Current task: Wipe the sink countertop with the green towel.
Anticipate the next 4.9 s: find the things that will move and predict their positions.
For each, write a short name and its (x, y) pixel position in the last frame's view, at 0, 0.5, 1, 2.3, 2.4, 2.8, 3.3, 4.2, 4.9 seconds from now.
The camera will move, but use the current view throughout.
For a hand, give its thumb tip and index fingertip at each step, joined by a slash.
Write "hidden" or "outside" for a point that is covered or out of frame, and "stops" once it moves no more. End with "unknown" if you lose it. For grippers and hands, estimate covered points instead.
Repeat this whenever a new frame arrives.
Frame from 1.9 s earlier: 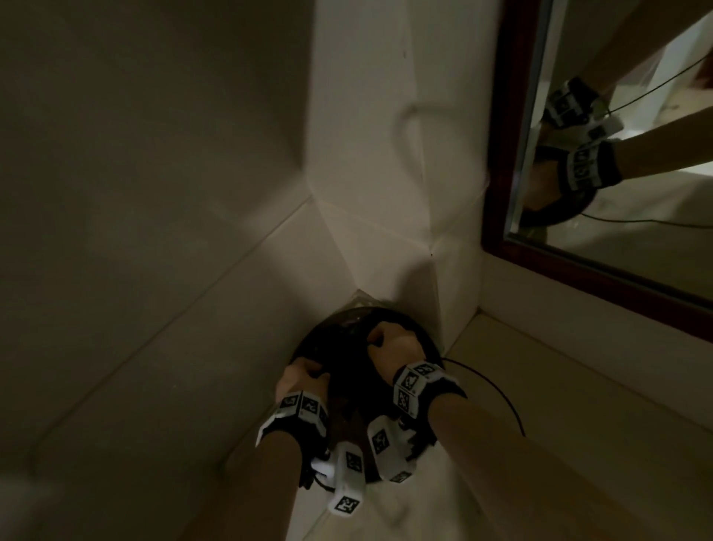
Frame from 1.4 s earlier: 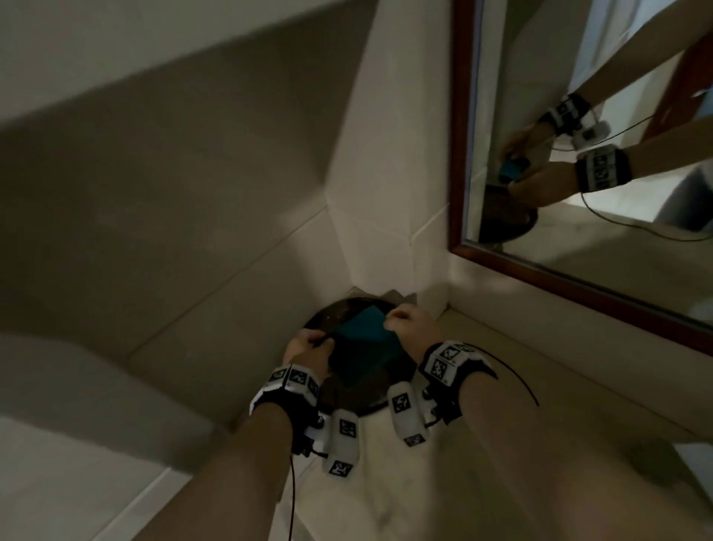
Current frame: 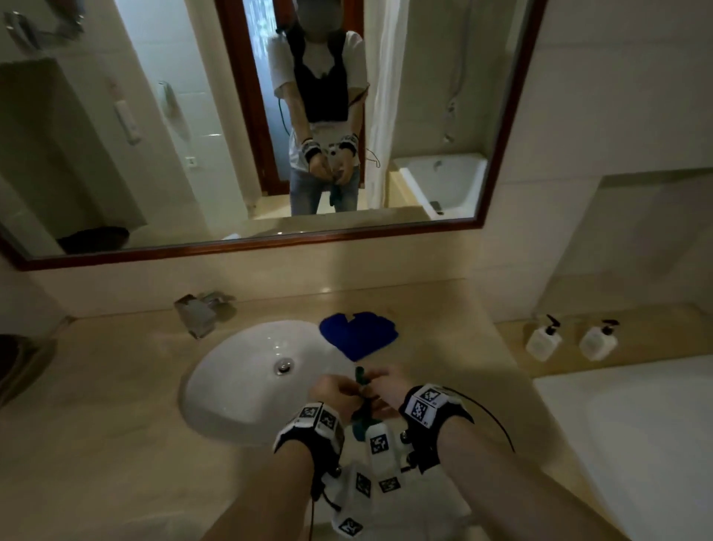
green towel: (362, 402) (442, 405) (440, 395) (457, 300) (459, 316) (459, 407) (456, 403) (445, 335) (438, 300)
left hand: (360, 399)/(365, 395) (433, 403)/(444, 399) (436, 395)/(443, 387) (395, 308)/(399, 300) (395, 333)/(398, 325) (409, 455)/(408, 450) (447, 399)/(425, 375) (443, 335)/(423, 317) (437, 294)/(421, 283)
right hand: (363, 394)/(360, 383) (451, 403)/(444, 389) (443, 393)/(440, 377) (517, 296)/(502, 289) (520, 318)/(505, 310) (520, 425)/(512, 425) (471, 397)/(467, 374) (451, 332)/(450, 317) (442, 296)/(442, 286)

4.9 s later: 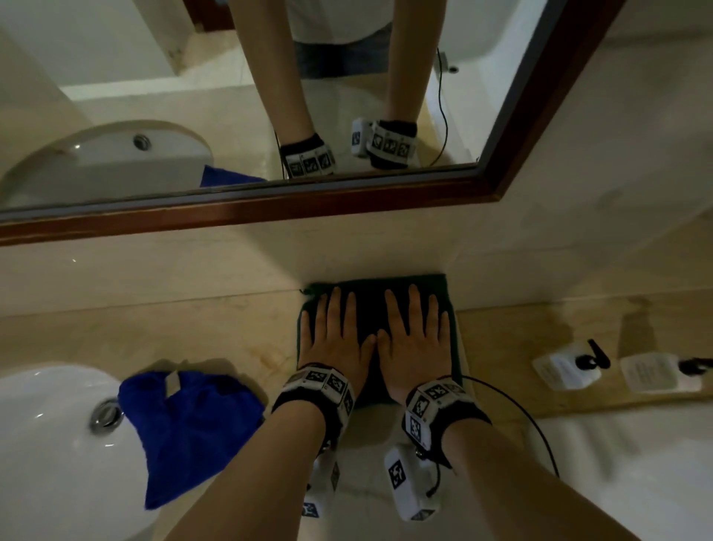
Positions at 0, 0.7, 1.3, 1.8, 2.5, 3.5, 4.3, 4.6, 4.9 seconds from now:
green towel: (375, 335) (398, 330) (398, 386) (412, 503) outside outside outside outside outside
left hand: (371, 328)/(348, 290) (403, 323)/(371, 288) (396, 385)/(369, 341) (405, 500)/(376, 441) outside outside outside outside outside
right hand: (383, 329)/(392, 295) (412, 322)/(416, 291) (409, 388)/(423, 343) (426, 523)/(438, 448) outside outside outside outside outside

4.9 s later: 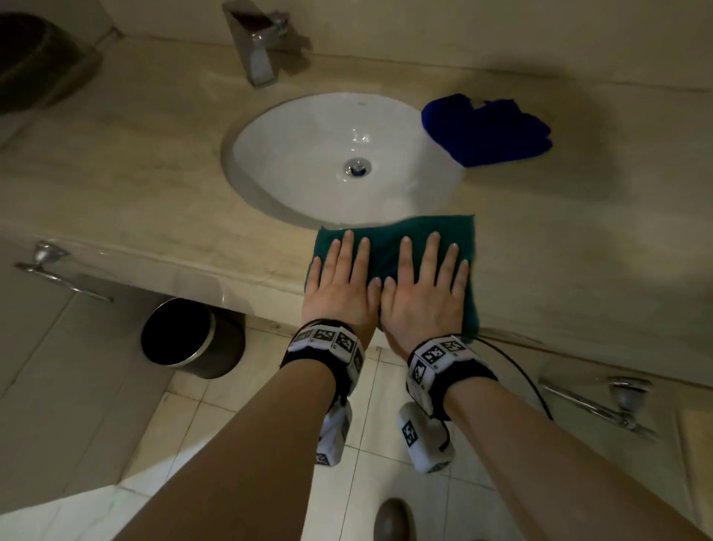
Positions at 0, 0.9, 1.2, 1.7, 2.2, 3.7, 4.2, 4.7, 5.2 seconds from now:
green towel: (392, 274) (508, 286) (590, 304) (623, 315) (592, 293) (529, 253) (521, 283) (470, 277) (409, 272)
left hand: (373, 275)/(361, 236) (495, 286)/(471, 243) (581, 305)/(551, 258) (615, 325)/(571, 268) (580, 288)/(543, 239) (520, 250)/(490, 208) (509, 288)/(481, 244) (457, 281)/(435, 239) (395, 270)/(372, 227)
right hand: (389, 280)/(409, 245) (512, 298)/(531, 257) (602, 319)/(619, 278) (632, 336)/(650, 295) (598, 297)/(622, 258) (537, 252)/(550, 215) (523, 289)/(540, 249) (466, 283)/(492, 245) (404, 277)/(431, 240)

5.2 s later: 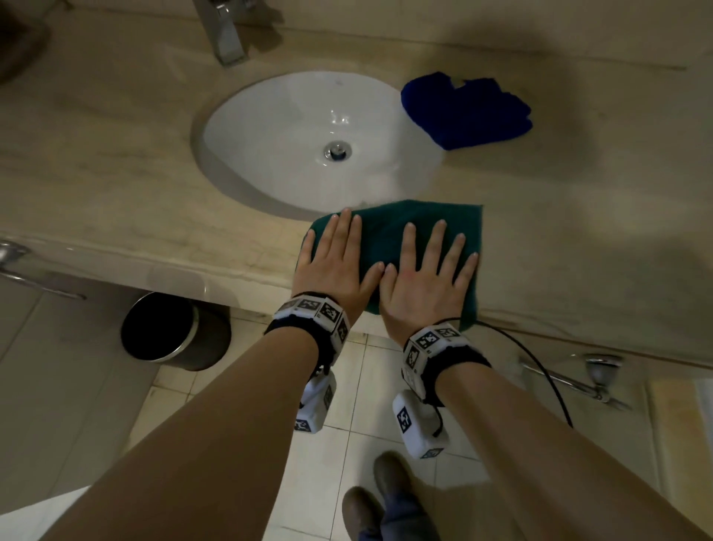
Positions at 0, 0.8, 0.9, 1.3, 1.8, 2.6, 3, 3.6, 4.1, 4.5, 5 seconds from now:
green towel: (392, 260) (301, 251) (285, 247) (245, 239) (284, 252) (182, 228) (61, 203) (87, 210) (242, 242) (240, 241) (150, 217)
left hand: (378, 259)/(354, 215) (282, 252)/(274, 215) (263, 249)/(261, 212) (232, 258)/(232, 210) (276, 283)/(269, 226) (163, 265)/(173, 214) (52, 242)/(49, 189) (84, 246)/(71, 192) (233, 273)/(238, 213) (229, 272)/(236, 213) (139, 256)/(142, 197)
right hand: (387, 265)/(414, 226) (292, 253)/(316, 215) (275, 249)/(300, 213) (236, 264)/(262, 221) (298, 294)/(294, 236) (180, 267)/(191, 217) (59, 241)/(58, 191) (99, 250)/(92, 199) (237, 279)/(258, 225) (233, 278)/(256, 225) (147, 261)/(161, 207)

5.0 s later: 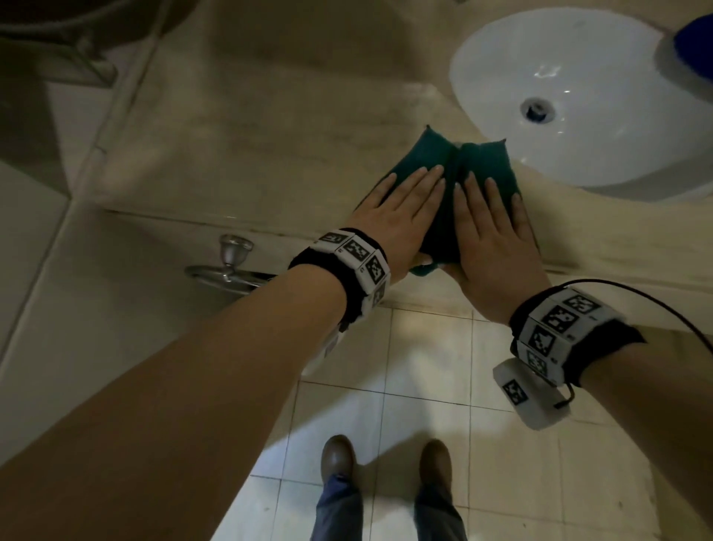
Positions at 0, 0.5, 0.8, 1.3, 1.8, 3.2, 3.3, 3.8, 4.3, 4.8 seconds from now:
green towel: (450, 203) (265, 179) (195, 172) (184, 173) (266, 179) (384, 60) (383, 44) (384, 8) (392, 20) (408, 75)
left hand: (432, 251)/(439, 178) (250, 231)/(243, 150) (168, 221)/(148, 139) (176, 222)/(148, 135) (270, 246)/(232, 145) (388, 81)/(373, 15) (388, 62)/(374, 1) (392, 21)/outside (406, 37)/outside (424, 99)/(393, 25)
right hand: (440, 257)/(462, 190) (271, 231)/(270, 162) (200, 220)/(196, 153) (189, 215)/(181, 148) (254, 240)/(272, 151) (370, 86)/(392, 22) (372, 70)/(391, 6) (372, 30)/outside (376, 40)/outside (399, 103)/(433, 41)

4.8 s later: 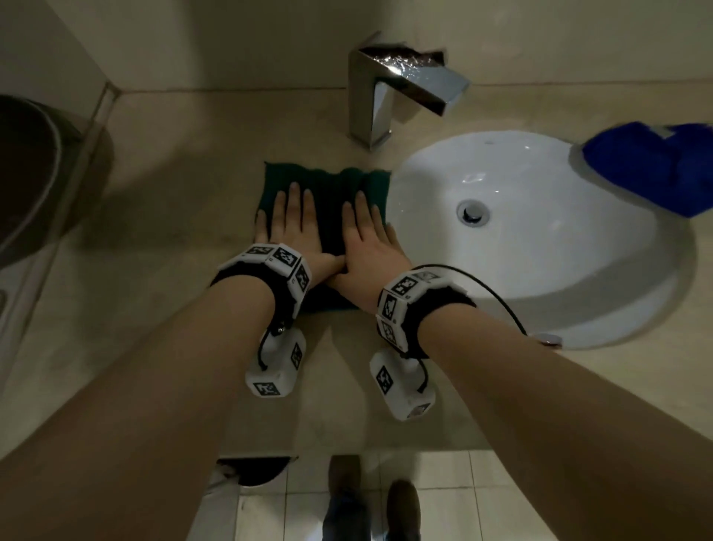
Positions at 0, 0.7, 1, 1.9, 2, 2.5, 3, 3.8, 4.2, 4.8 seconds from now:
green towel: (328, 234) (381, 349) (376, 345) (189, 183) (187, 169) (185, 131) (208, 129) (286, 135) (267, 163) (167, 200)
left hand: (349, 251)/(305, 186) (405, 372)/(348, 292) (398, 364)/(347, 292) (218, 199)/(144, 148) (215, 185)/(141, 135) (204, 146)/(134, 95) (225, 132)/(159, 92) (302, 141)/(256, 102) (283, 169)/(239, 127) (185, 207)/(111, 167)
right hand: (321, 268)/(346, 200) (372, 395)/(414, 309) (364, 387)/(399, 303) (188, 212)/(199, 140) (187, 196)/(195, 128) (181, 145)/(181, 91) (205, 138)/(212, 90) (280, 154)/(309, 106) (258, 189)/(287, 133) (162, 220)/(180, 164)

